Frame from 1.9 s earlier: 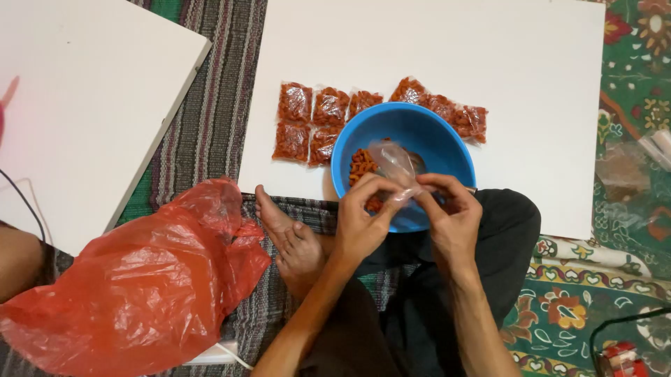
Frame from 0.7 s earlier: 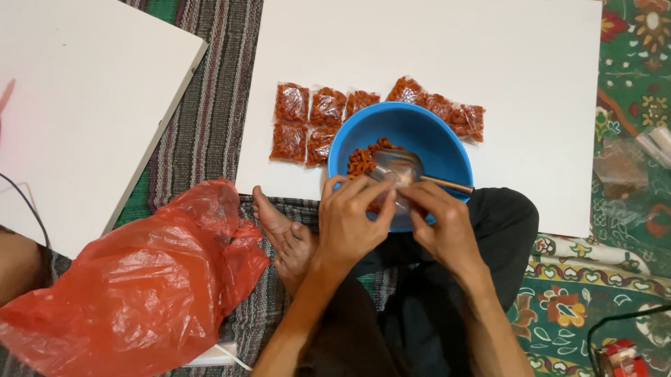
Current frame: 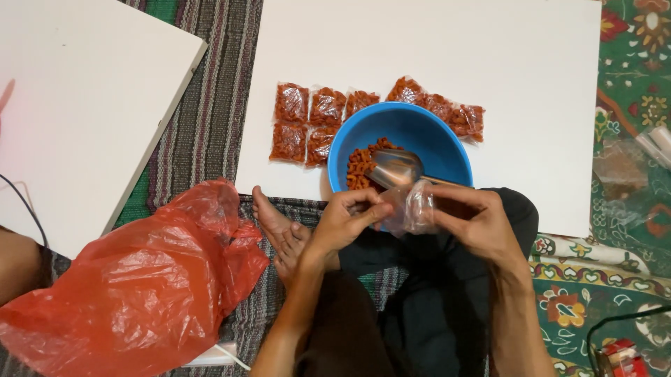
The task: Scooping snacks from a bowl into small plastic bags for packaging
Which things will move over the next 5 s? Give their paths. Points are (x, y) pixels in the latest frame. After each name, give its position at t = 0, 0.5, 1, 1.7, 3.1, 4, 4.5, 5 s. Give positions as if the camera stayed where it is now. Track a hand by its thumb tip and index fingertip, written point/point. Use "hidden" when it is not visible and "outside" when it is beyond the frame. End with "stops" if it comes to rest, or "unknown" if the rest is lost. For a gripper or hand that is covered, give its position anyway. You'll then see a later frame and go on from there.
small clear plastic bag: (409, 207) (392, 205) (393, 227) (351, 191) (331, 183) (368, 197) (373, 187) (371, 187)
metal scoop: (405, 171) (405, 171) (405, 171) (404, 171) (399, 165) (437, 171) (436, 164) (442, 161)
left hand: (390, 208)/(384, 213) (387, 211)/(361, 153) (385, 247)/(389, 226) (364, 204)/(359, 198) (350, 183)/(345, 182) (380, 213)/(382, 188) (383, 204)/(382, 167) (388, 213)/(380, 167)
right hand: (425, 218)/(426, 191) (420, 231)/(418, 193) (417, 228)/(401, 211) (424, 173)/(437, 151) (424, 167)/(418, 152) (453, 157)/(441, 133) (451, 160)/(431, 134) (462, 155)/(442, 137)

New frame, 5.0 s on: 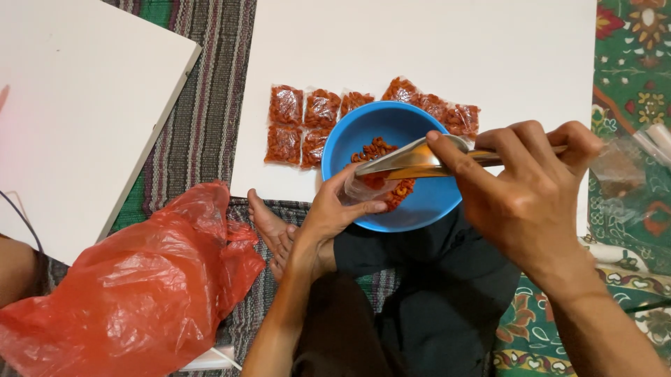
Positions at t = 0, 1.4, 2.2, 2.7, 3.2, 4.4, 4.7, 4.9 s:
small clear plastic bag: (366, 185) (373, 187) (394, 201) (386, 195) (369, 192) (331, 178) stops
metal scoop: (426, 159) (390, 167) (390, 167) (390, 167) (390, 167) (386, 174) (392, 165) (401, 160)
left hand: (383, 211)/(374, 165) (396, 210)/(386, 173) (385, 203)/(388, 182) (370, 189)/(368, 188) (367, 190)/(361, 186) (329, 182)/(326, 177) stops
right hand: (453, 151)/(431, 134) (382, 188)/(382, 161) (406, 187)/(389, 177) (404, 181)/(401, 175) (385, 215)/(392, 176) (407, 172)/(401, 158) (416, 165)/(412, 149) (431, 160)/(427, 143)

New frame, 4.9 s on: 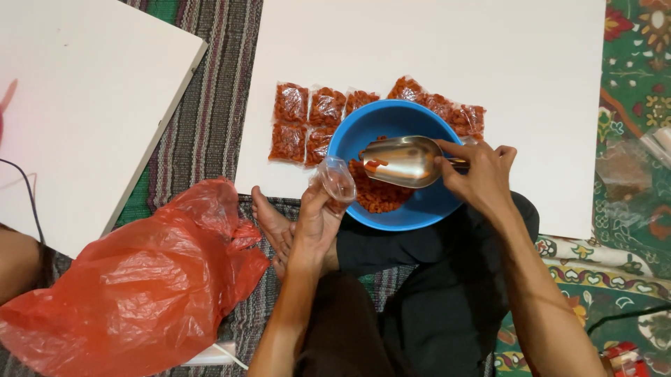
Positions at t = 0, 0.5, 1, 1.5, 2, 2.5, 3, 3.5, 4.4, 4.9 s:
small clear plastic bag: (335, 181) (360, 184) (364, 188) (365, 191) (364, 201) (359, 204) (361, 198) (380, 205) (386, 206) (391, 207)
metal scoop: (409, 162) (428, 170) (428, 172) (441, 149) (404, 178) (405, 171) stops
left hand: (332, 181)/(332, 177) (355, 188)/(361, 167) (359, 196)/(365, 170) (362, 200)/(361, 170) (366, 198)/(366, 190) (361, 195)/(360, 198) (356, 187)/(362, 189) (382, 203)/(383, 180) (367, 197)/(373, 189) (376, 204)/(382, 199)
right hand: (438, 163)/(435, 146) (466, 163)/(461, 137) (470, 170)/(450, 136) (475, 145)/(477, 111) (417, 205)/(424, 163) (354, 218)/(352, 182) (353, 223)/(360, 174) (381, 196)/(378, 190) (394, 196)/(391, 189) (399, 198)/(397, 189)

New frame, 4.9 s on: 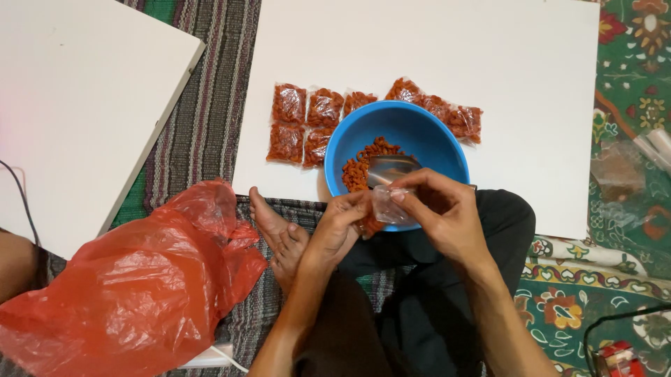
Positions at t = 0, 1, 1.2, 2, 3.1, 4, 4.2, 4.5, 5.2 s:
small clear plastic bag: (386, 208) (380, 205) (377, 206) (370, 200) (327, 179) (350, 182) (356, 182) stops
metal scoop: (399, 171) (399, 171) (399, 171) (399, 171) (387, 184) (433, 163) (426, 167) (428, 167) (422, 168)
left hand: (370, 205)/(376, 200) (370, 208)/(369, 196) (371, 209)/(368, 189) (375, 203)/(368, 190) (320, 182)/(320, 184) (341, 190)/(348, 173) (346, 190)/(354, 170) (345, 192)/(355, 176) (351, 201)/(358, 179)
right hand: (394, 199)/(392, 190) (401, 194)/(394, 191) (396, 201)/(380, 200) (387, 212)/(368, 188) (405, 190)/(396, 165) (477, 168)/(459, 126) (466, 165)/(444, 127) (481, 172)/(437, 134) (439, 187)/(438, 140)

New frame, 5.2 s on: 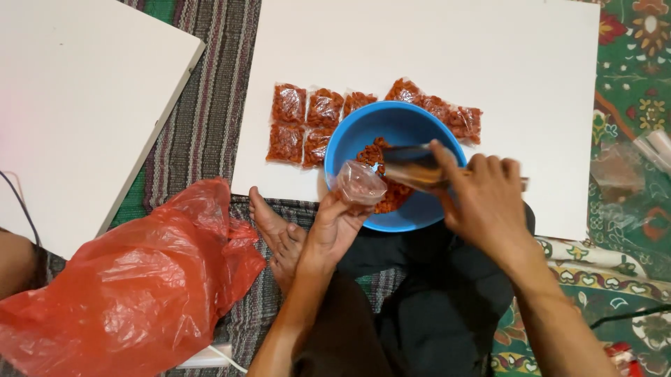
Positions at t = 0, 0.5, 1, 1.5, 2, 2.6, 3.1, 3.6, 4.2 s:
small clear plastic bag: (359, 186) (367, 198) (376, 201) (382, 183) (385, 199) (378, 199) (380, 195) (371, 219) (331, 201)
metal scoop: (423, 168) (398, 176) stops
left hand: (352, 201)/(358, 179) (360, 197)/(362, 189) (362, 203)/(364, 198) (368, 188)/(347, 159) (382, 200)/(376, 190) (368, 201)/(368, 201) (380, 207)/(374, 195) (347, 202)/(371, 197) (314, 193)/(325, 194)
right hand: (439, 186)/(438, 139) (411, 181)/(410, 158) (393, 190)/(390, 192) (401, 183)/(404, 186) (397, 193)/(403, 198) (386, 205)/(385, 201) (394, 199)/(396, 199) (381, 218)/(385, 208) (417, 186)/(407, 155)

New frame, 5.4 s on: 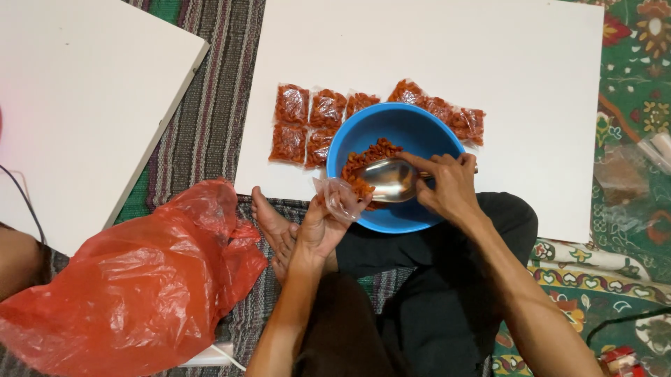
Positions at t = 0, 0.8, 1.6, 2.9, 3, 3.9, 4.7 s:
small clear plastic bag: (341, 200) (361, 191) (365, 191) (362, 202) (362, 202) (378, 202) (368, 193)
metal scoop: (395, 180) (442, 173) (437, 177) (412, 186) (409, 184) (410, 169) (410, 169)
left hand: (332, 195)/(334, 188) (351, 191)/(361, 176) (352, 197)/(362, 171) (338, 205)/(360, 184) (340, 206)/(360, 185) (364, 201)/(378, 178) (372, 202)/(375, 189)
right hand: (418, 182)/(400, 158) (497, 179)/(465, 133) (488, 173)/(447, 129) (430, 190)/(425, 162) (425, 191)/(422, 165) (390, 193)/(389, 194) (388, 191)/(389, 193)

